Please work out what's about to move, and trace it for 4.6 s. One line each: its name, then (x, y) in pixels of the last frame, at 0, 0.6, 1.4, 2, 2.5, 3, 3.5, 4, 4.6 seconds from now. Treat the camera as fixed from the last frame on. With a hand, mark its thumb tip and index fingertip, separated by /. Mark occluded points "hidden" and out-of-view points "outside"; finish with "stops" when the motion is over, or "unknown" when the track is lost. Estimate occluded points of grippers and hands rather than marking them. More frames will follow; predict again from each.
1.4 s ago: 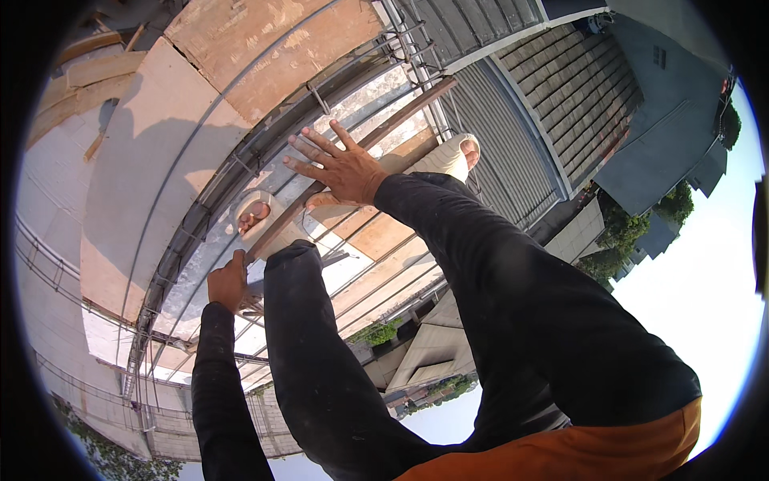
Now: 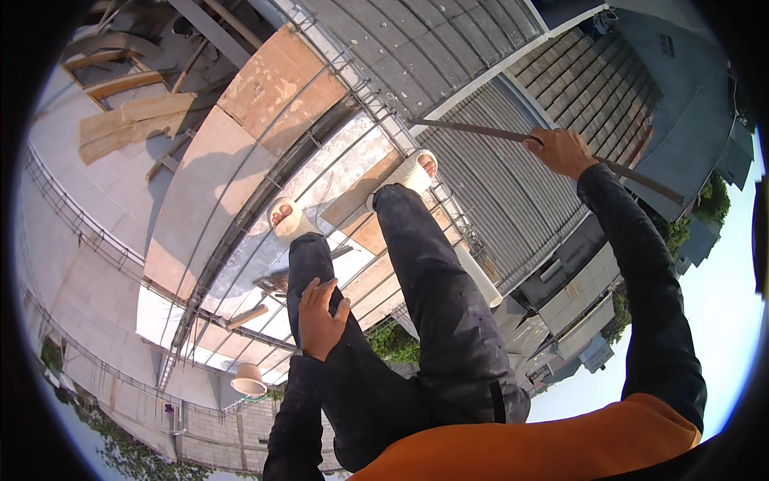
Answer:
long rusty metal pry bar: (555, 144) (532, 124) (516, 129) (514, 166) (501, 180) (483, 215) (365, 242) (344, 235) (425, 208)
left hand: (346, 303)/(334, 282) (347, 326)/(333, 312) (338, 323)/(326, 310) (335, 319)/(322, 304) (402, 288)/(395, 269) (513, 254)/(544, 264) (350, 294)/(357, 320) (317, 280)/(327, 301) (296, 321)/(294, 312)
right hand: (528, 143)/(535, 142) (502, 123)/(520, 135) (491, 129)/(502, 139) (471, 156)/(485, 165) (472, 168)/(486, 185) (452, 187)/(460, 203) (361, 213)/(370, 223) (344, 200)/(350, 210) (419, 217)/(430, 214)

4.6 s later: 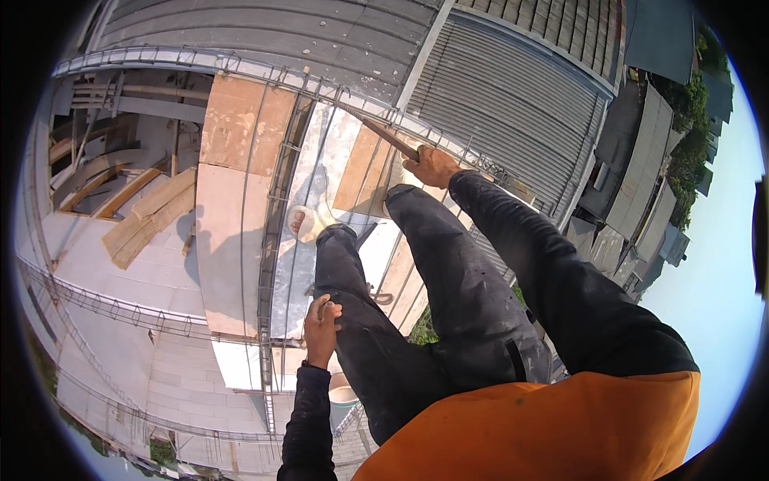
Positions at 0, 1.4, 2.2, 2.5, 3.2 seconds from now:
long rusty metal pry bar: (411, 154) (507, 104) (582, 74) (579, 57) (482, 43)
left hand: (330, 305)/(329, 298) (416, 272)/(402, 254) (396, 266)/(385, 247) (411, 253)/(396, 233) (387, 209)/(370, 183)
right hand: (407, 164)/(420, 158) (527, 139)/(531, 147) (609, 41)/(606, 59) (603, 26)/(599, 39) (511, 1)/(504, 11)

